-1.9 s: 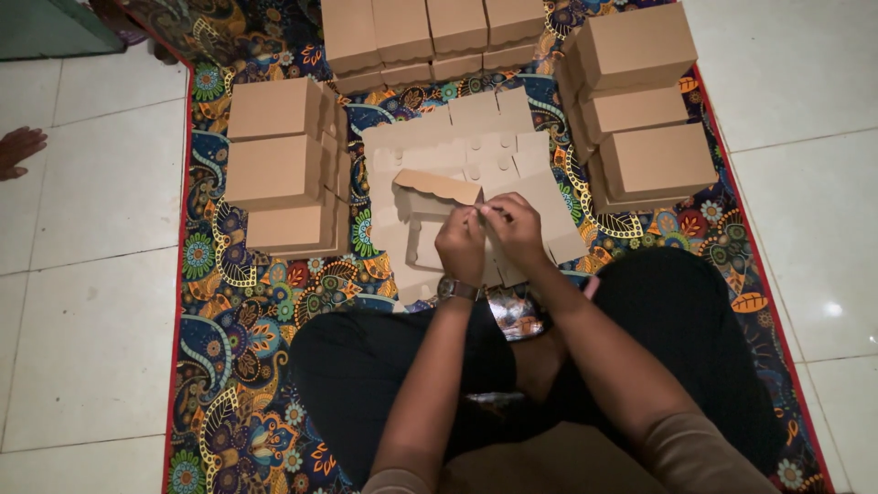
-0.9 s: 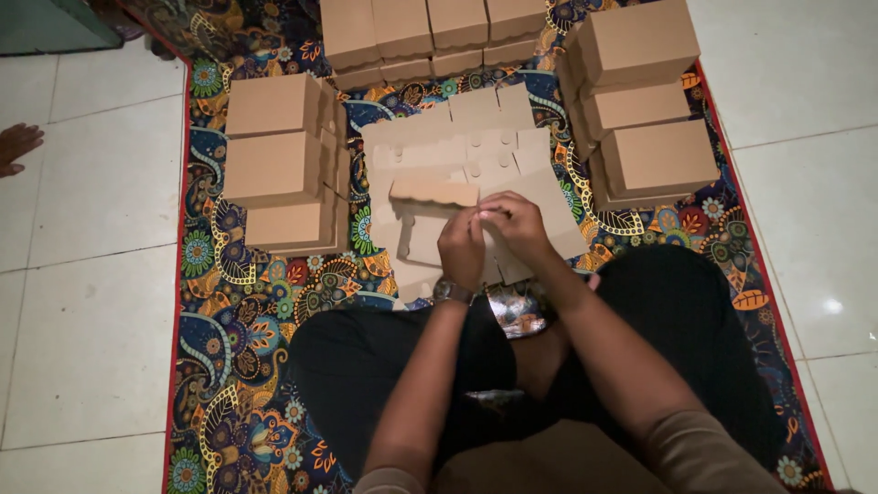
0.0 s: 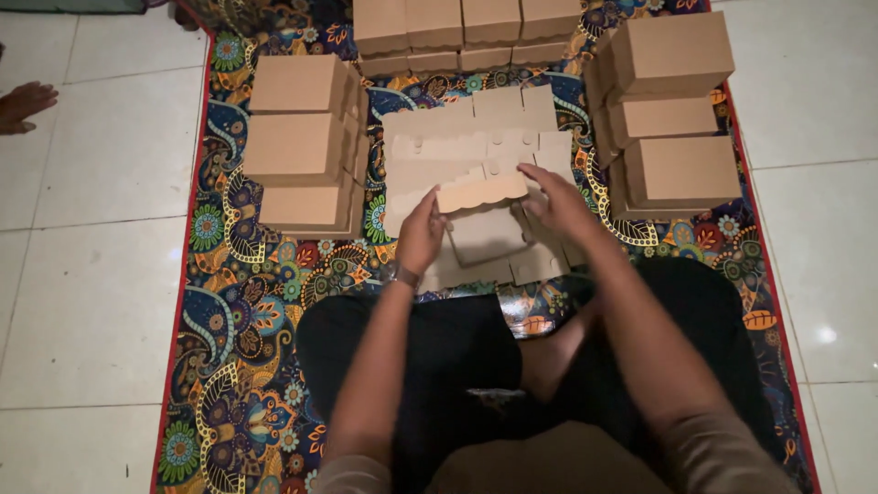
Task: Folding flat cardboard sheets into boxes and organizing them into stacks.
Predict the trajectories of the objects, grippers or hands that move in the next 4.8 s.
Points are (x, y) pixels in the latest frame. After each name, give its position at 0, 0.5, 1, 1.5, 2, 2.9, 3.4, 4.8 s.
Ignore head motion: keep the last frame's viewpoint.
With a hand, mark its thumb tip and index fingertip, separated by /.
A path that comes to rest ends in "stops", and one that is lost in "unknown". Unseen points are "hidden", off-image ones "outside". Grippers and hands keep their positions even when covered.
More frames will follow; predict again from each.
folded brown cardboard box: (483, 215) (490, 223) (497, 234) (496, 233) (503, 221) (703, 116) (696, 117) (704, 113)
flat die-cut cardboard sheet: (480, 247) (480, 247) (480, 247) (480, 247) (480, 247) (480, 247) (513, 224) (500, 209)
left hand: (444, 221)/(440, 184) (446, 227)/(444, 193) (458, 244)/(471, 233) (458, 267)/(477, 231) (480, 260)/(481, 219) (479, 274)/(477, 235) (474, 287)/(478, 250) (472, 238)/(464, 241)
right hand: (527, 205)/(522, 164) (535, 204)/(526, 182) (545, 241)/(530, 225) (530, 257)/(511, 236) (523, 238)/(506, 214) (716, 166)/(719, 122) (716, 164)/(720, 122) (540, 248)/(547, 241)

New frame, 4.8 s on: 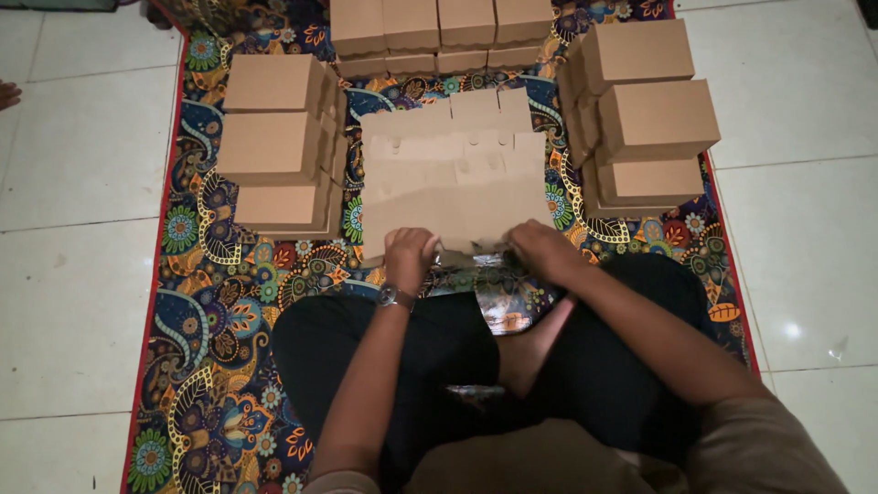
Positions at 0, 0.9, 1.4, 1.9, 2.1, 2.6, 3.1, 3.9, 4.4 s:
flat die-cut cardboard sheet: (457, 209) (469, 212) (478, 222) (475, 212) (475, 213) (476, 211) (478, 207) (479, 202) (494, 193)
left hand: (442, 240)/(434, 243) (423, 234)/(374, 215) (415, 239)/(415, 226) (417, 241)/(412, 232) (422, 233)/(411, 230) (423, 231)/(423, 231) (434, 233)/(433, 233) (452, 245)/(433, 246) (439, 240)/(433, 236)
right hand: (509, 249)/(516, 243) (476, 239)/(480, 236) (462, 259)/(464, 251) (442, 258)/(450, 247) (442, 253)/(459, 249) (457, 228)/(464, 229) (440, 234)/(448, 232) (455, 222)/(457, 214) (507, 173)/(507, 178)

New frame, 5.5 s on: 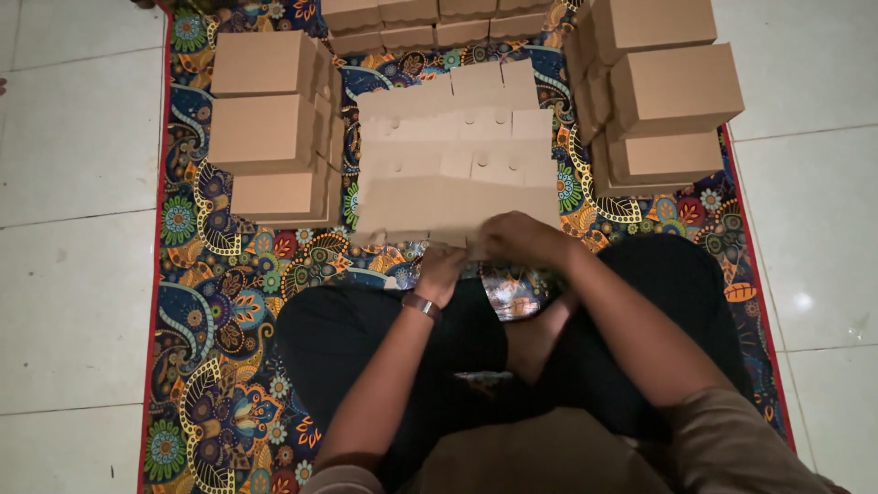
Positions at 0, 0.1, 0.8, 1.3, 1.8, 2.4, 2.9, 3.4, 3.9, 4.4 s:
flat die-cut cardboard sheet: (460, 203) (458, 200) (495, 76) (484, 205) (471, 208) (470, 164) (473, 179) (471, 175) (470, 180) (480, 191)
left hand: (464, 254)/(457, 245) (464, 255)/(457, 247) (455, 249)/(450, 256) (435, 231)/(428, 225) (409, 228)/(416, 222) (419, 183)/(415, 157) (474, 208)/(454, 181) (467, 198)/(452, 177) (443, 174)/(431, 160) (441, 132)/(426, 112)
right hand: (487, 254)/(489, 248) (484, 238)/(488, 235) (591, 144)/(588, 137) (462, 250)/(452, 237) (552, 161)/(530, 161) (534, 152)/(527, 131) (473, 201)/(483, 172) (464, 201)/(477, 170) (489, 153)/(492, 156) (512, 107)/(518, 94)

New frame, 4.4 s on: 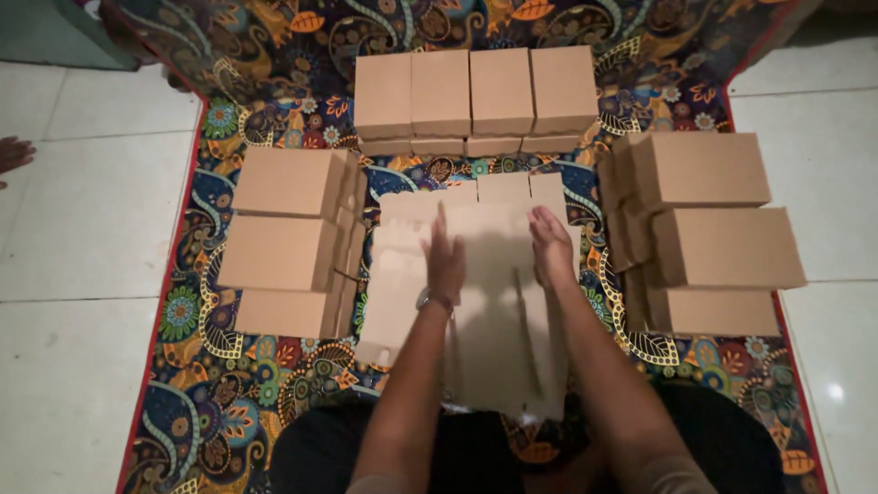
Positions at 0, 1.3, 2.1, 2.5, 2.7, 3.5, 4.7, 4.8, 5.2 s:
flat die-cut cardboard sheet: (497, 305) (476, 284) (478, 292) (485, 297) (480, 298) (489, 291) stops
left hand: (459, 240)/(446, 216) (476, 225)/(457, 199) (454, 381)/(457, 329) (458, 375)/(468, 323) (459, 383)/(461, 340) (444, 347)/(434, 331) (451, 347)/(455, 321) (447, 345)/(454, 320) (437, 342)/(454, 314)
right hand: (537, 222)/(543, 206) (480, 204)/(489, 177) (495, 411)/(489, 350) (512, 371)/(497, 344) (510, 368)/(510, 359) (526, 352)/(524, 330) (526, 390)/(502, 346) (523, 381)/(501, 339) (518, 400)/(494, 352)

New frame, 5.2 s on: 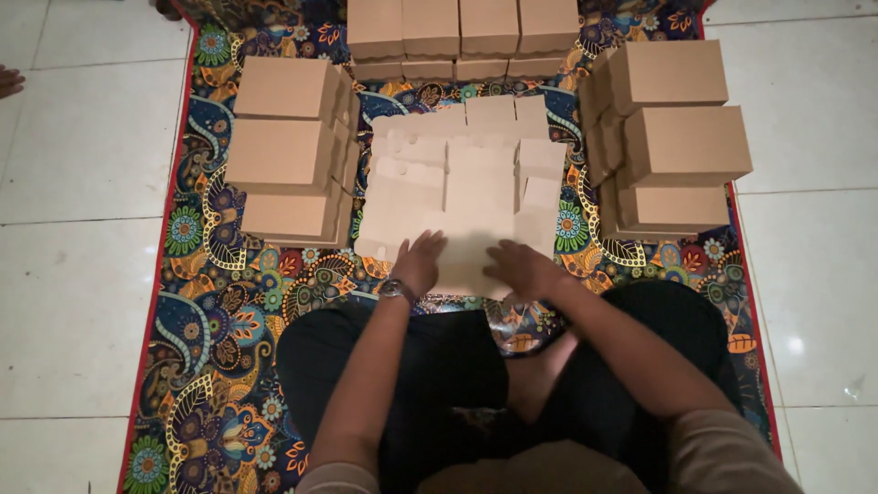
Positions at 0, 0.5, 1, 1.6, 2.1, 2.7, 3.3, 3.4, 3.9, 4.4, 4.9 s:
flat die-cut cardboard sheet: (479, 220) (473, 237) (465, 237) (468, 250) (469, 254) (479, 256) (488, 244) (487, 244) (467, 248) (470, 249) (475, 243)
left hand: (430, 263)/(445, 238) (407, 228)/(407, 230) (446, 241)/(440, 255) (460, 253)/(449, 252) (472, 260)/(441, 244) (429, 243)/(451, 236) (449, 263)/(431, 232) (448, 263)/(434, 232) (453, 257)/(436, 233) (439, 250)/(433, 238) (448, 259)/(437, 236)
right hand: (505, 309)/(483, 269) (511, 247)/(503, 246) (486, 263)/(493, 239) (485, 260)/(487, 232) (481, 263)/(486, 221) (500, 250)/(517, 231) (547, 225)/(547, 211) (547, 222)/(544, 207) (460, 275)/(453, 254) (478, 240)/(468, 210) (534, 225)/(529, 192)

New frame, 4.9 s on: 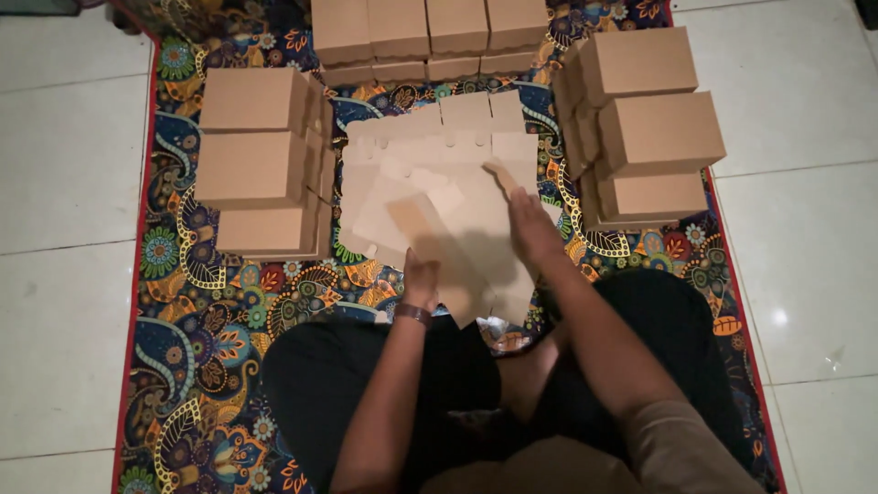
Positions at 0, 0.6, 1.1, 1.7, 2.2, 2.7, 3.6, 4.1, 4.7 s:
flat die-cut cardboard sheet: (464, 244) (459, 241) (456, 230) (455, 190) (448, 206) (459, 216) (449, 224) (455, 223) (459, 233)
left hand: (437, 262)/(425, 240) (432, 266)/(420, 243) (425, 251)/(408, 242) (418, 243)/(430, 249) (392, 245)/(425, 249) (426, 254)/(408, 243) (470, 248)/(451, 225) (461, 247)/(449, 235) (404, 196)/(385, 183)
right hand: (521, 223)/(514, 190) (514, 229)/(501, 201) (503, 202)/(501, 189) (509, 105)/(498, 90) (428, 251)/(416, 221) (450, 303)/(449, 276) (458, 244)/(463, 219) (465, 239)/(467, 227) (521, 164)/(501, 160)

